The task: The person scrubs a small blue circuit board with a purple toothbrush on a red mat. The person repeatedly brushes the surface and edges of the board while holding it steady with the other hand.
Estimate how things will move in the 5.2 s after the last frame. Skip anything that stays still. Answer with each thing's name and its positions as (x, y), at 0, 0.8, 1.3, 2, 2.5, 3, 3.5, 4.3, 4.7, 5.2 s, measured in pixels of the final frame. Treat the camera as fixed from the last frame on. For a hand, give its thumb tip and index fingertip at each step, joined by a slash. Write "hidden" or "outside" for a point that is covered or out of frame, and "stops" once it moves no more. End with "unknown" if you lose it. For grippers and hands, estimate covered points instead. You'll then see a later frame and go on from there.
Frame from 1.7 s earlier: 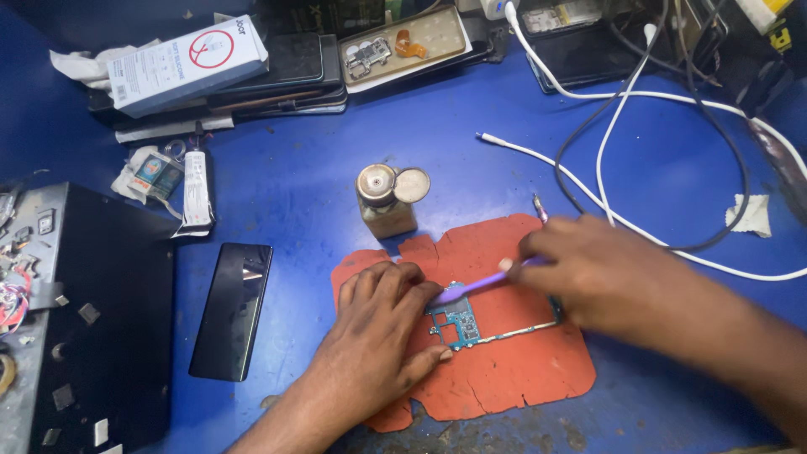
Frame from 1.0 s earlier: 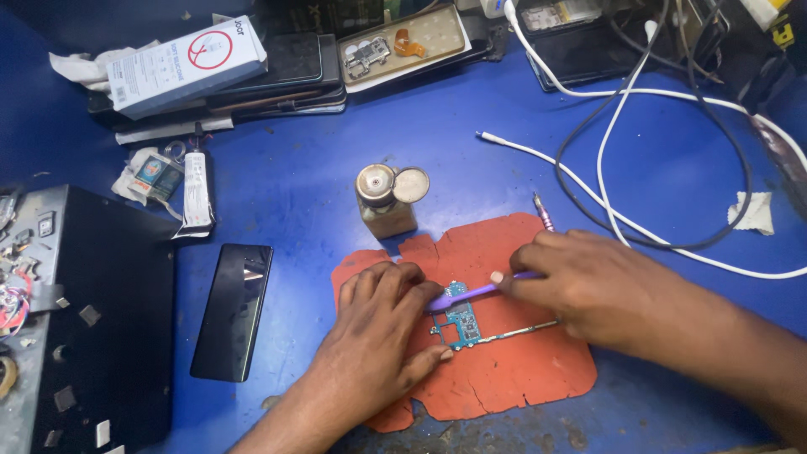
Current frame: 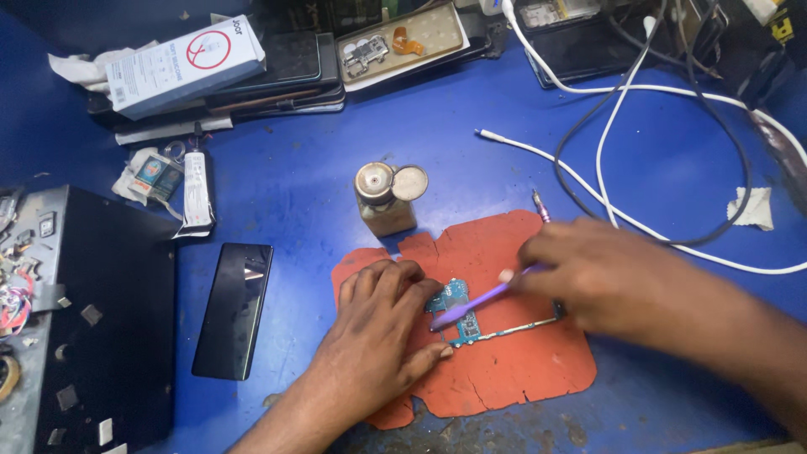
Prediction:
purple toothbrush: (483, 299) (504, 255) (495, 296) (475, 322) (485, 282) (476, 311) (473, 294) (476, 270) (464, 292) (479, 266)
left hand: (443, 356)/(434, 284) (442, 355)/(433, 285) (423, 355)/(447, 296) (426, 352)/(440, 285) stops
right hand: (569, 308)/(512, 287) (568, 230)/(537, 219) (537, 262)/(522, 251) (505, 281)/(510, 264) (508, 258)/(515, 250) (519, 276)/(512, 277) (522, 260)/(513, 261) (515, 249)/(508, 249) (518, 261)/(508, 263) (518, 243)/(511, 245)

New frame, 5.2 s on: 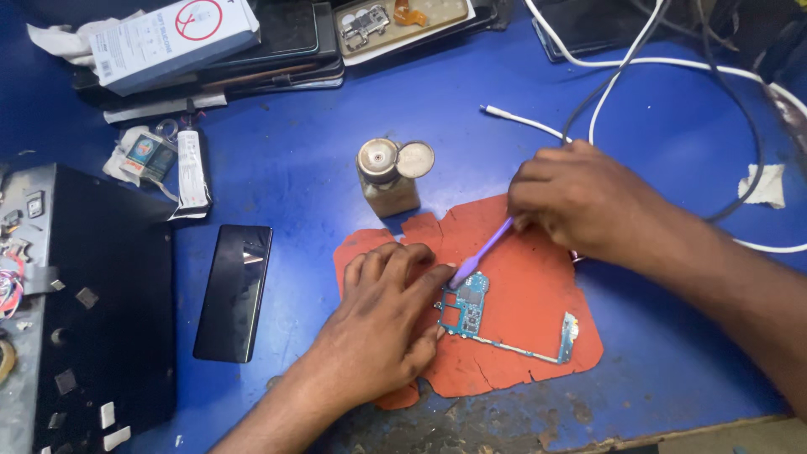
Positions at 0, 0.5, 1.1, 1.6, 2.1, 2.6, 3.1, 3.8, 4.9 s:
purple toothbrush: (484, 248) (481, 268) (490, 265) (480, 297) (494, 264) (493, 278) (481, 293) (483, 272) (479, 302)
right hand: (524, 225)/(516, 226) (531, 245)/(521, 242) (535, 249)/(522, 244) (527, 255)/(516, 249) (543, 244)/(522, 231) (547, 258)/(524, 254) (534, 247)/(522, 247) (538, 251)/(521, 246) (529, 250)/(520, 252)

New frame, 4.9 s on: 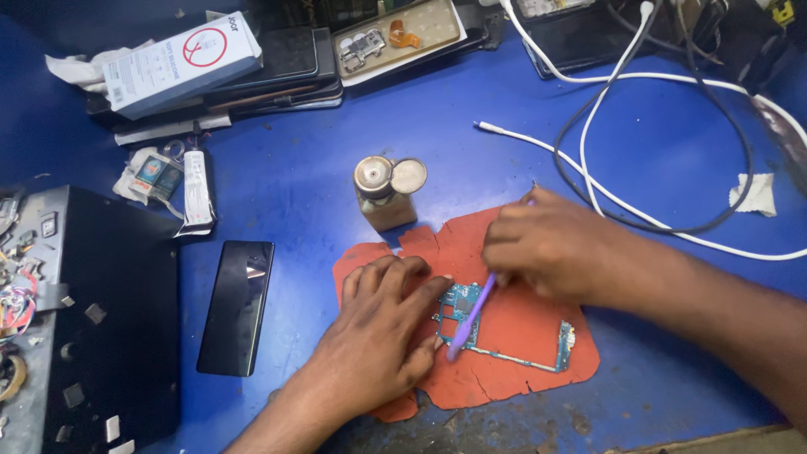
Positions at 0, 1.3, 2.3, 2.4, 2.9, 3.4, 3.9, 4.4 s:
purple toothbrush: (475, 313) (481, 309) (489, 269) (483, 278) (488, 262) (480, 280) (466, 294) (466, 282)
right hand: (524, 261)/(514, 263) (530, 265)/(521, 267) (526, 251)/(520, 242) (540, 258)/(520, 251) (528, 242)/(522, 237) (534, 258)/(520, 255) (511, 255)/(505, 259) (516, 255)/(503, 254)

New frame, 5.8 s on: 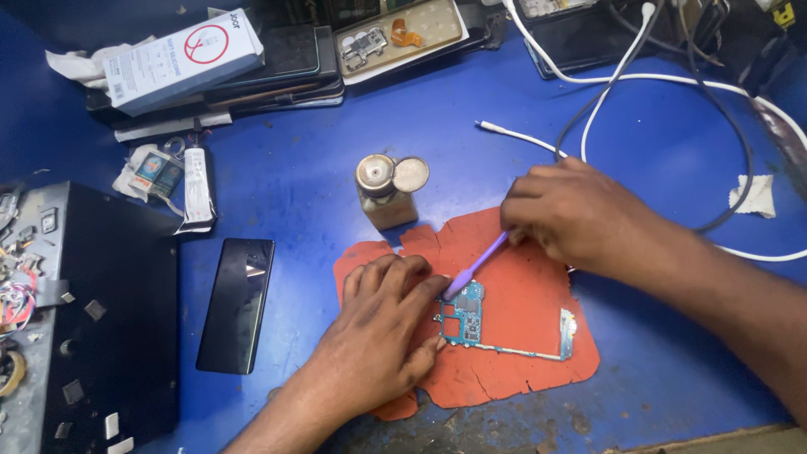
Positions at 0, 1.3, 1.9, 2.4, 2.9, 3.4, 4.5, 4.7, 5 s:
purple toothbrush: (480, 260) (485, 288) (486, 285) (493, 276) (477, 307) (491, 269) (476, 303) (490, 263) (490, 263)
right hand: (518, 238)/(513, 235) (535, 260)/(522, 254) (540, 265)/(516, 255) (531, 260)/(525, 253) (528, 264)/(516, 259) (531, 247)/(525, 243) (525, 256)/(514, 258) (531, 240)/(522, 241) (531, 242)/(521, 238)

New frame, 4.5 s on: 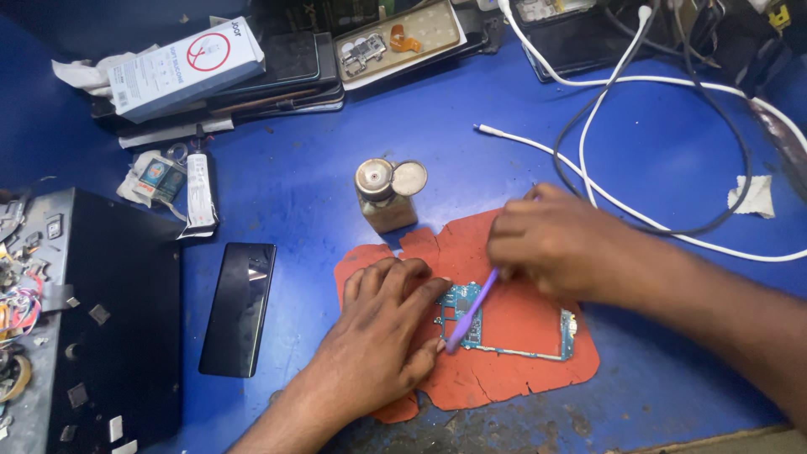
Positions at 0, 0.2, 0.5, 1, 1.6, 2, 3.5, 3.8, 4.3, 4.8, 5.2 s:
purple toothbrush: (475, 306) (489, 267) (489, 266) (476, 284) (480, 289) (489, 271) (487, 270) (489, 274) (478, 287) (484, 276) (475, 287)
left hand: (434, 349)/(438, 284) (434, 349)/(438, 284) (434, 349)/(438, 284) (434, 349)/(438, 283) (435, 350)/(439, 282) (435, 348)/(439, 282) (453, 358)/(436, 288) stops
right hand: (524, 259)/(512, 261) (529, 243)/(520, 244) (530, 245)/(519, 241) (529, 258)/(521, 253) (528, 262)/(516, 260) (529, 250)/(519, 248) (543, 267)/(520, 258) (541, 276)/(524, 262) (549, 282)/(538, 272) (542, 277)/(526, 266) (552, 277)/(529, 268)

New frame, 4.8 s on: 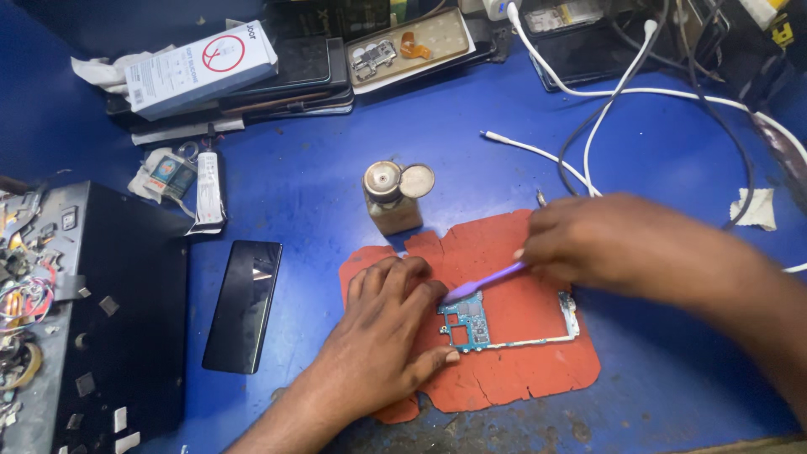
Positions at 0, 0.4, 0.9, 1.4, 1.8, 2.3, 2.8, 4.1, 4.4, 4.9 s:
purple toothbrush: (488, 280) (478, 290) (495, 278) (489, 289) (499, 280) (496, 290) (477, 300) (511, 300) (506, 290) (486, 297)
right hand: (545, 282)/(529, 271) (555, 283)/(532, 274) (548, 283)/(524, 267) (544, 292)/(526, 281) (550, 284)/(530, 271) (555, 295)/(535, 284) (561, 294)/(541, 288) (558, 299)/(535, 286) (551, 296)/(533, 282) (558, 300)/(538, 291)

